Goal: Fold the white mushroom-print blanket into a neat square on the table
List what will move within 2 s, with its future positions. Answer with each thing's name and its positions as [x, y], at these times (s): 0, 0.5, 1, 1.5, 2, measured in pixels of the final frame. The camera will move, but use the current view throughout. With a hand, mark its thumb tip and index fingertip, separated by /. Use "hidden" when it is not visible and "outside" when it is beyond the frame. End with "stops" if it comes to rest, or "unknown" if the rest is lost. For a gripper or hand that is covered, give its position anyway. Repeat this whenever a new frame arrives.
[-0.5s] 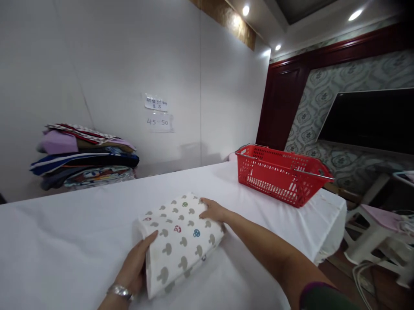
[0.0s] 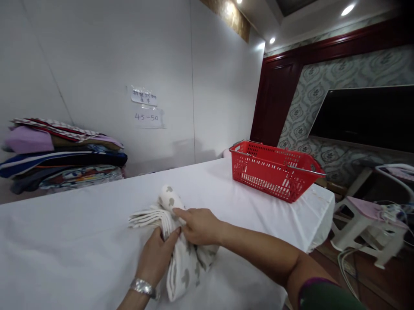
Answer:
white mushroom-print blanket: [180, 241] [203, 234] [225, 189] [276, 141] [265, 169]
left hand: [179, 227]/[172, 234] [203, 229]/[206, 229] [194, 247]/[193, 244] [194, 250]/[192, 246] [194, 251]/[192, 249]
right hand: [181, 231]/[173, 210] [205, 241]/[197, 218] [242, 191]/[228, 177] [283, 141]/[277, 130] [272, 157]/[270, 154]

